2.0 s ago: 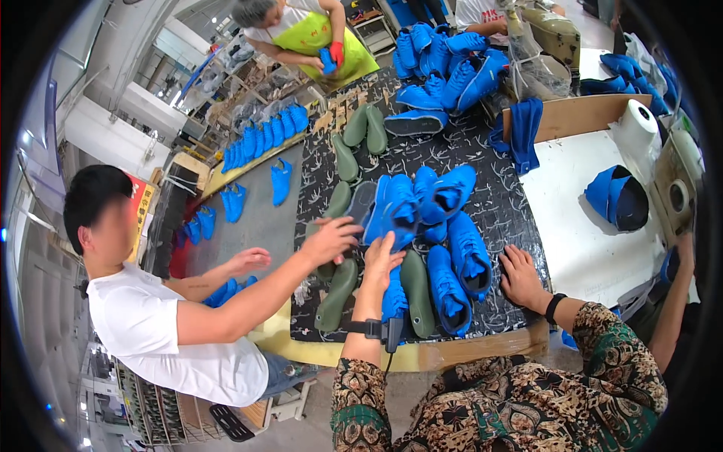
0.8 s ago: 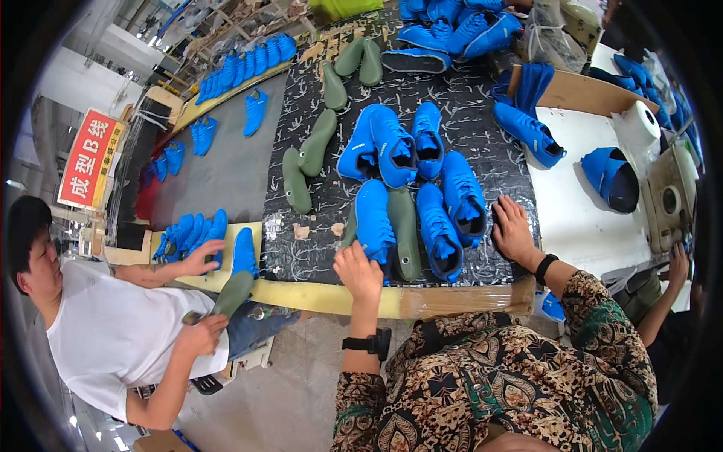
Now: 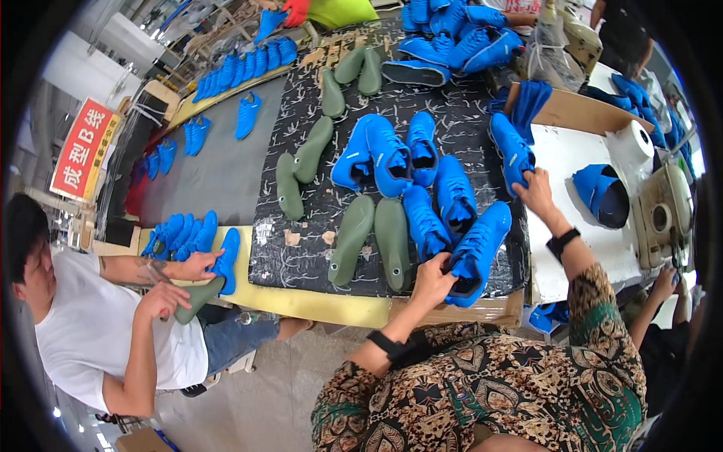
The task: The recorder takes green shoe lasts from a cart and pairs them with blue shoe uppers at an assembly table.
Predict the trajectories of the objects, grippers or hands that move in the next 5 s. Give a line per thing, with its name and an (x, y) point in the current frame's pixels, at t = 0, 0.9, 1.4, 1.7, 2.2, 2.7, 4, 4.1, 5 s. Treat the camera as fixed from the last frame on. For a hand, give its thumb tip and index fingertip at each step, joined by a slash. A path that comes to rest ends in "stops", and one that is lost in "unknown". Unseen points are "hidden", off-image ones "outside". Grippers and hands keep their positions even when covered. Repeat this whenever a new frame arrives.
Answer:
green shoe last: (351, 240) (351, 240) (343, 243) (323, 259) (260, 247) (256, 231) stops
green shoe last: (392, 243) (392, 243) (387, 235) (358, 257) (288, 242) (277, 224) stops
green shoe last: (289, 186) (289, 186) (289, 186) (289, 186) (289, 186) (286, 169) (296, 203) (302, 218) (302, 218)
green shoe last: (313, 149) (313, 149) (313, 149) (313, 149) (313, 149) (313, 149) (323, 199) stops
blue shoe upper: (479, 253) (441, 237) stops
blue shoe upper: (512, 151) (474, 176) stops
blue shoe upper: (354, 155) (354, 155) (354, 155) (354, 155) (354, 155) (354, 155) (354, 155) (354, 155) (312, 143)
blue shoe upper: (389, 156) (389, 156) (389, 156) (389, 156) (389, 156) (389, 156) (389, 156) (389, 156) (331, 136)
blue shoe upper: (423, 148) (423, 148) (423, 148) (423, 148) (423, 148) (423, 148) (423, 148) (423, 148) (366, 132)
left hand: (456, 273)/(452, 255) (392, 256)/(370, 245) (401, 262)/(381, 264) (363, 281)/(346, 286) (294, 253)/(280, 262) (317, 157)/(297, 158) (327, 216)/(309, 215) (354, 197)/(336, 185) (314, 157)/(302, 155)
right hand: (520, 191)/(527, 184) (443, 240)/(453, 201) (446, 243)/(454, 201) (440, 239)/(448, 198) (443, 240)/(451, 197) (448, 243)/(457, 201) (445, 241)/(455, 207) (445, 232)/(454, 199) (369, 154)/(369, 145)

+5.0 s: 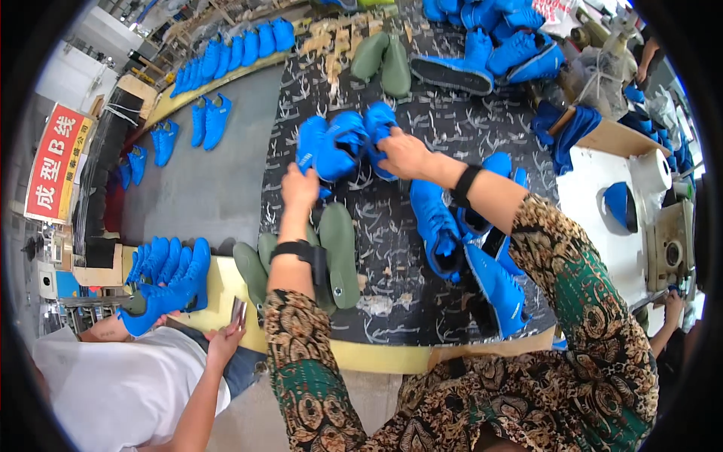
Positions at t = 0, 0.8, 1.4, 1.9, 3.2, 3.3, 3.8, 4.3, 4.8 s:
blue shoe upper: (495, 288) (495, 288) (495, 288) (548, 277) (505, 267) stops
blue shoe upper: (435, 229) (428, 211) (381, 190) stops
blue shoe upper: (486, 192) (478, 184) (463, 214) (456, 204) (477, 274) stops
blue shoe upper: (310, 149) (281, 168) (281, 168) (281, 168) hidden hidden hidden hidden hidden
blue shoe upper: (340, 146) (302, 147) stops
blue shoe upper: (382, 138) (354, 143) stops
blue shoe upper: (452, 75) (452, 75) (452, 75) (452, 75) (455, 64) (453, 63) (445, 54) (423, 34) (423, 34)
blue shoe upper: (478, 47) (478, 47) (478, 47) (478, 47) (478, 47) (478, 47) (478, 47) (474, 46) (461, 51)
left hand: (314, 168)/(297, 164) (443, 263)/(436, 250) (424, 224)/(415, 207) (442, 229)/(413, 200) (439, 252)/(431, 239) stops
right hand: (386, 166)/(384, 154) (482, 235)/(476, 215) (513, 263)/(516, 241) (538, 307)/(561, 282) (472, 74)/(484, 82) (466, 72)/(478, 82) (444, 95)/(461, 72) (463, 74)/(475, 62) (471, 89)/(476, 85)

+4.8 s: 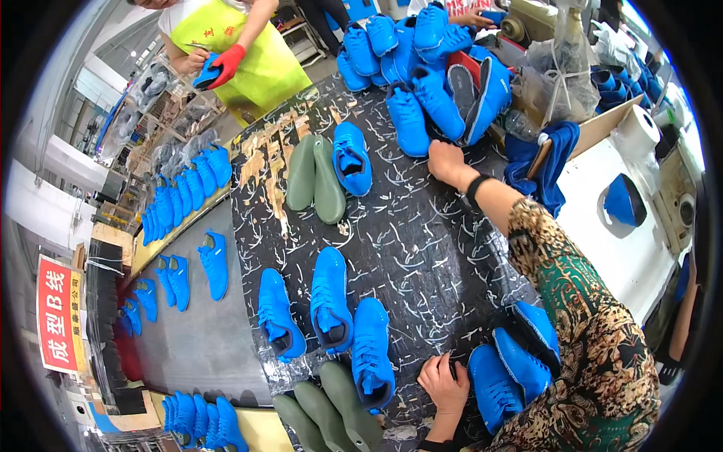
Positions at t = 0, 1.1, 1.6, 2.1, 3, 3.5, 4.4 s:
blue shoe upper: (408, 121) (385, 172) (387, 178) stops
stack of blue shoe uppers: (463, 98) (463, 98) (458, 103) (444, 122) (446, 143) (613, 267) (524, 363)
left hand: (458, 365)/(448, 355) (457, 365)/(448, 356) (459, 371)/(452, 362) (456, 313)/(449, 307) (443, 176)/(405, 165) (499, 291)/(429, 258) (424, 339)/(422, 329)
right hand: (434, 163)/(438, 154) (394, 207)/(403, 200) (417, 129)/(447, 108) (440, 174)/(446, 171) (443, 161)/(451, 137) (524, 254)/(536, 195) (535, 328)/(515, 293)

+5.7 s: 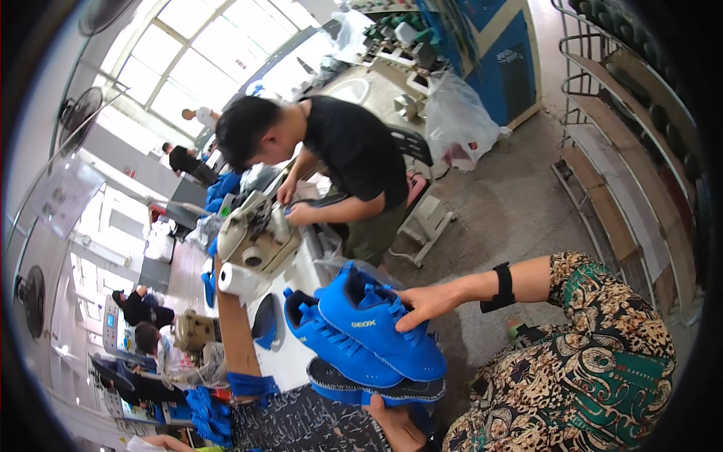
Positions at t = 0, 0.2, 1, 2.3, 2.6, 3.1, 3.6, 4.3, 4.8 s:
stack of blue shoe uppers: (367, 336) (416, 241) (438, 82) (357, 55) (340, 60) (318, 70) (318, 81) (287, 100) (256, 128)
left hand: (372, 399)/(362, 374) (405, 327)/(388, 304) (443, 129)/(436, 122) (378, 91)/(366, 95) (361, 94)/(353, 97) (340, 101)/(331, 112) (342, 105)/(335, 117) (308, 125)/(303, 139) (263, 160)/(256, 174)
right hand: (396, 334)/(370, 305) (451, 253)/(421, 231) (493, 87)/(481, 88) (386, 49)/(377, 61) (367, 52)/(360, 65) (336, 63)/(331, 80) (334, 72)/(331, 89) (305, 95)/(303, 110) (267, 131)/(265, 132)

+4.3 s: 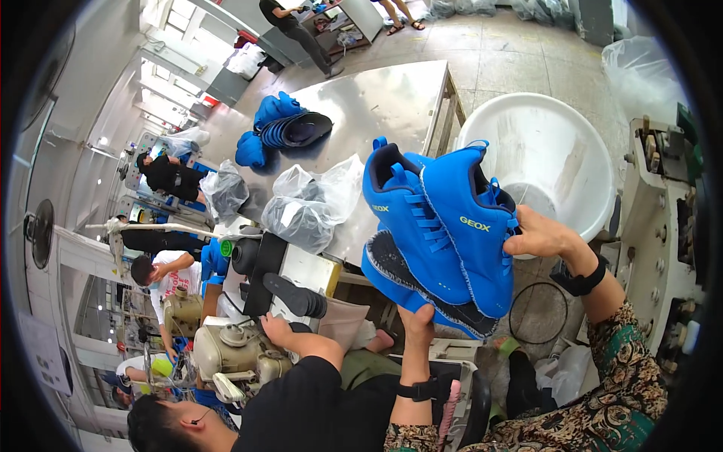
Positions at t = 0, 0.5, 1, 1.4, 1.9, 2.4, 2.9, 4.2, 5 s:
stack of blue shoe uppers: (441, 235) (333, 163) (342, 195) (342, 195) (342, 195) hidden hidden hidden hidden
left hand: (433, 313)/(417, 272) (328, 216)/(306, 223) (530, 348)/(516, 333) outside outside outside outside outside unknown
right hand: (506, 253)/(477, 216) (366, 163)/(372, 139) (520, 354)/(517, 354) (513, 429)/(516, 425) outside outside outside unknown

